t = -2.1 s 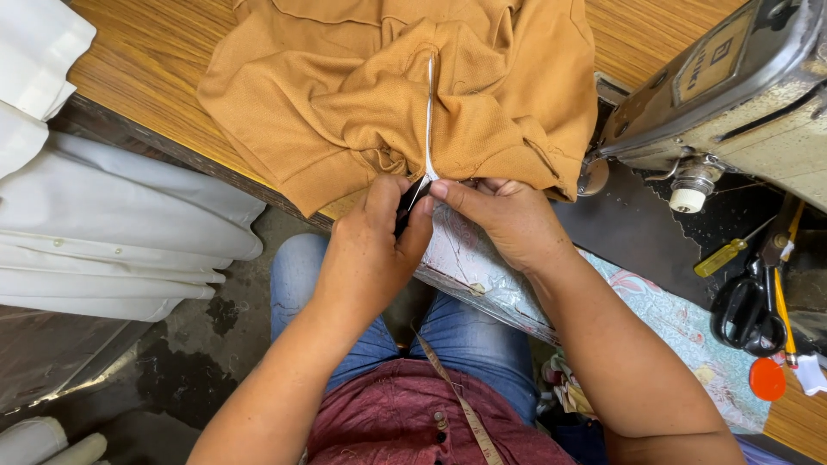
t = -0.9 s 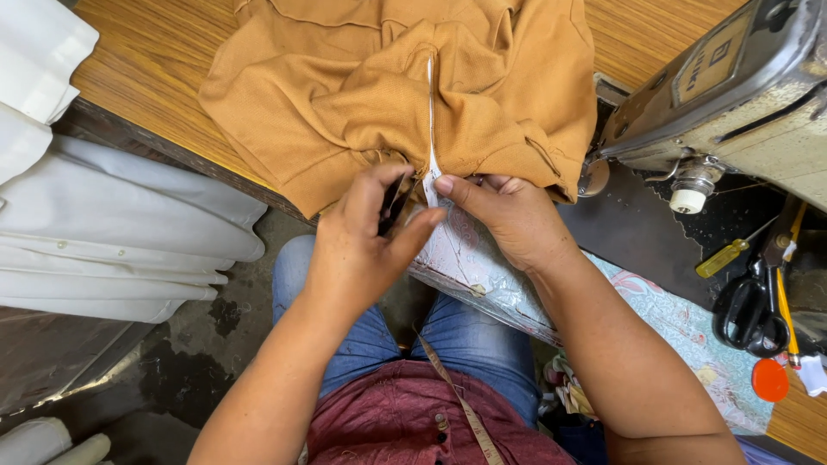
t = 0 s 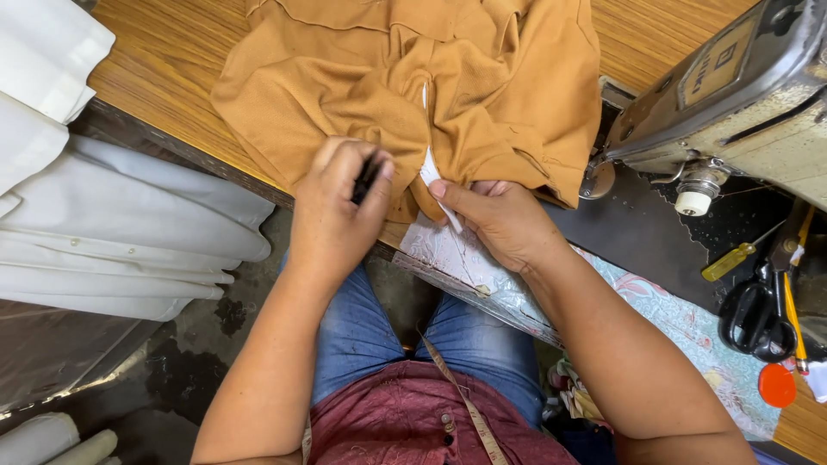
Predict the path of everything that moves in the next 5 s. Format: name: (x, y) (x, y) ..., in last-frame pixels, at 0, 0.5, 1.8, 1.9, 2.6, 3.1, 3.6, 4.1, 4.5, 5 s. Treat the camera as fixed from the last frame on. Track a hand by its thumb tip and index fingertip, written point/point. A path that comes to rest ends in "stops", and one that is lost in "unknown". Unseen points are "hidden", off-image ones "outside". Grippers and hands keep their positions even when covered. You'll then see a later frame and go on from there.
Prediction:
small black thread snips: (366, 178) (409, 215) (392, 206) (392, 206) (393, 197) (378, 186) (433, 203) (386, 183) (427, 243) (404, 207)
left hand: (386, 165)/(382, 158) (431, 219)/(411, 202) (417, 199)/(396, 197) (415, 196)/(396, 200) (411, 189)/(401, 198) (411, 176)/(391, 162) (448, 190)/(437, 190) (420, 173)/(402, 172) (455, 246)/(435, 227) (422, 203)/(408, 198)
right hand: (425, 186)/(425, 182) (432, 188)/(435, 171) (428, 203)/(430, 176) (425, 196)/(430, 174) (421, 200)/(425, 181) (422, 202)/(425, 189) (482, 151)/(452, 142) (444, 166)/(452, 150) (432, 178)/(441, 168) (431, 179)/(439, 149)

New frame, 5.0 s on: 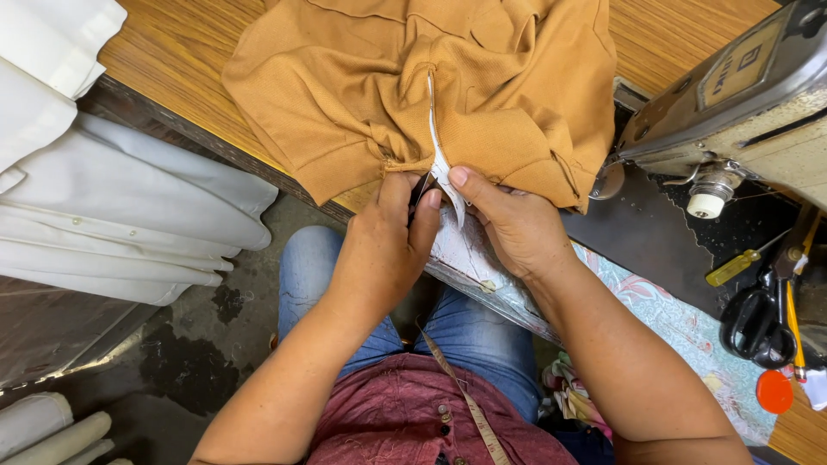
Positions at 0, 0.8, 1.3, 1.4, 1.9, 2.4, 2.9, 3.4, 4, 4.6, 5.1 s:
small black thread snips: (417, 195) (418, 193) (418, 193) (419, 192) (420, 189) (412, 188) (343, 154) (413, 200) (408, 188) (389, 184) (377, 178)
left hand: (436, 192)/(421, 187) (435, 187)/(423, 184) (439, 189)/(422, 185) (437, 189)/(421, 185) (434, 181)/(421, 190) (429, 181)/(423, 174) (379, 152)/(367, 141) (439, 197)/(420, 176) (427, 181)/(411, 175) (402, 175)/(405, 167) (401, 169)/(390, 163)
right hand: (447, 167)/(455, 138) (453, 159)/(455, 133) (452, 162)/(455, 132) (450, 163)/(454, 132) (456, 167)/(458, 140) (445, 181)/(450, 162) (439, 194)/(441, 173) (462, 195)/(466, 159) (453, 192)/(454, 150) (460, 177)/(458, 138) (443, 168)/(447, 169)

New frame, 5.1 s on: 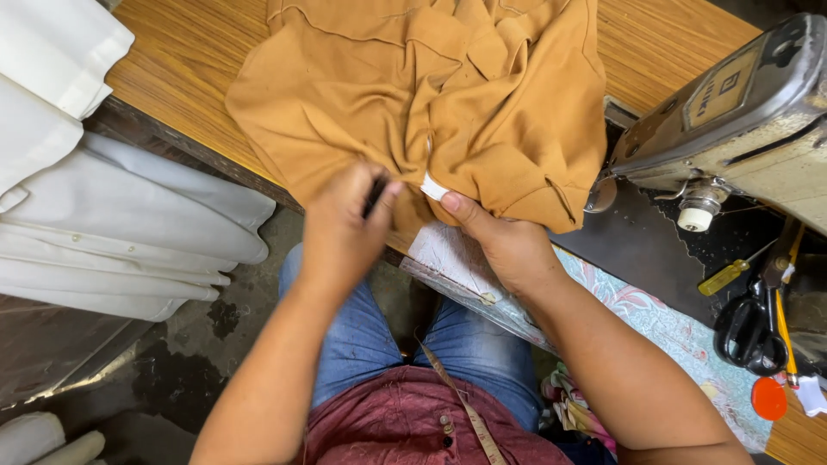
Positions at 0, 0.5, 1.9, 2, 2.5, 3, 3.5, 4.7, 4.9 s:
small black thread snips: (375, 195) (435, 230) (395, 200) (405, 202) (369, 178) (440, 247) (420, 210) (412, 206) (411, 206)
left hand: (398, 186)/(387, 181) (456, 235)/(442, 210) (428, 184)/(412, 167) (430, 192)/(422, 186) (396, 175)/(382, 174) (476, 251)/(452, 230) (441, 208)/(420, 202) (431, 200)/(413, 204) (429, 197)/(416, 205)
right hand: (438, 186)/(443, 186) (453, 189)/(461, 202) (460, 191)/(467, 224) (442, 194)/(455, 209) (454, 181)/(476, 162) (457, 184)/(455, 161) (463, 188)/(454, 157) (444, 206)/(444, 157) (442, 205)/(438, 155)

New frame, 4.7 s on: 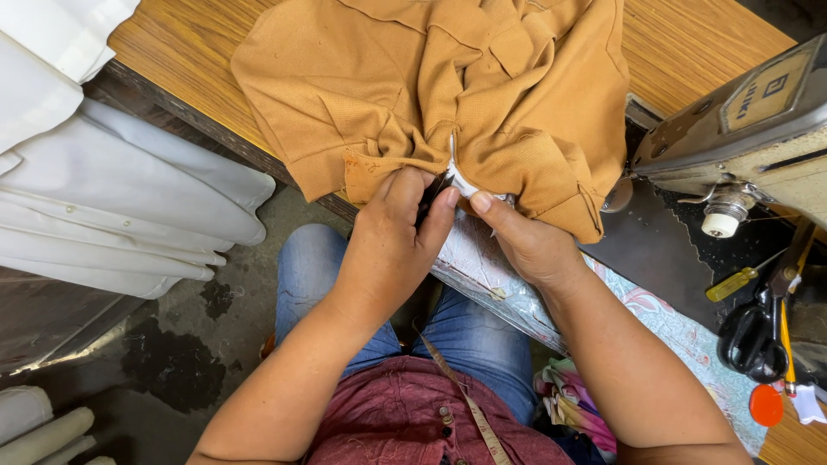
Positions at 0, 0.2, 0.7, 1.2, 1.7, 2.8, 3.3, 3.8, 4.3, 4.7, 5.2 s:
mustard-brown garment with white zipper: (434, 90) (434, 90) (435, 90) (438, 87) (452, 75) (448, 84) (449, 80) (449, 86) (453, 88) stops
small black thread snips: (432, 195) (432, 195) (399, 182) (353, 138) (329, 58) (355, 149) (288, 101) (371, 151) (377, 166) (264, 116) (400, 167)
left hand: (453, 190)/(433, 193) (452, 186)/(436, 195) (439, 179)/(415, 148) (382, 143)/(372, 133) (366, 67)/(353, 67) (370, 140)/(371, 122) (293, 88)/(292, 93) (377, 135)/(377, 133) (397, 144)/(386, 134) (275, 91)/(279, 98) (407, 151)/(402, 149)
right hand: (466, 197)/(468, 145) (465, 196)/(464, 143) (479, 187)/(480, 146) (508, 158)/(519, 132) (504, 152)/(476, 183) (402, 136)/(393, 115) (408, 140)/(390, 101) (404, 139)/(383, 101) (405, 137)/(388, 92) (407, 136)/(392, 88) (413, 129)/(399, 87)

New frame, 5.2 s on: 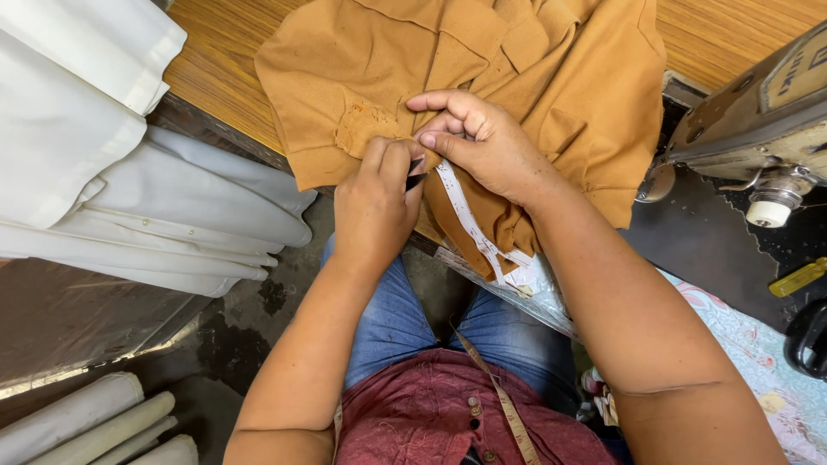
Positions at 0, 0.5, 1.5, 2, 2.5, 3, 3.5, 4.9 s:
small black thread snips: (413, 177) (332, 200) (372, 187) (285, 138) (383, 249) (269, 140) (337, 162) (331, 183)
left hand: (420, 161)/(414, 160) (365, 179)/(361, 193) (403, 173)/(390, 168) (287, 114)/(292, 113) (405, 293)/(401, 296) (276, 119)/(285, 91) (376, 137)/(376, 121) (355, 145)/(354, 168)
right hand: (424, 139)/(409, 100) (410, 155)/(394, 118) (417, 155)/(392, 111) (418, 163)/(389, 105) (435, 121)/(425, 76) (424, 138)/(410, 98) (412, 151)/(396, 113) (441, 99)/(433, 101)

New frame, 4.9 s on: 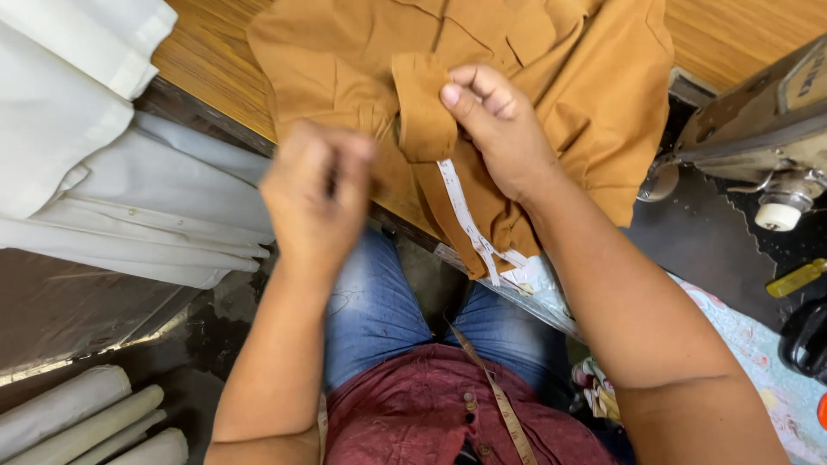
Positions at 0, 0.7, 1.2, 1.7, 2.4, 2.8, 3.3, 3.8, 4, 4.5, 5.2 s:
small black thread snips: (331, 178) (355, 160) (391, 173) (443, 211) (246, 161) (415, 210) (416, 176) (424, 167) (422, 167) (428, 164) (434, 161)
left hand: (357, 138)/(355, 162) (372, 134)/(360, 101) (414, 160)/(405, 136) (432, 220)/(458, 179) (291, 160)/(277, 115) (420, 205)/(431, 181) (431, 190)/(411, 165) (424, 176)/(402, 179) (420, 180)/(400, 180) (428, 174)/(405, 176) (440, 168)/(414, 169)
right hand: (446, 91)/(438, 93) (430, 122)/(435, 122) (435, 106)/(437, 121) (433, 115)/(437, 123) (422, 128)/(427, 139) (429, 117)/(432, 127) (430, 114)/(433, 119) (430, 111)/(433, 119) (431, 110)/(432, 119) (429, 110)/(431, 118) (434, 110)/(429, 106)

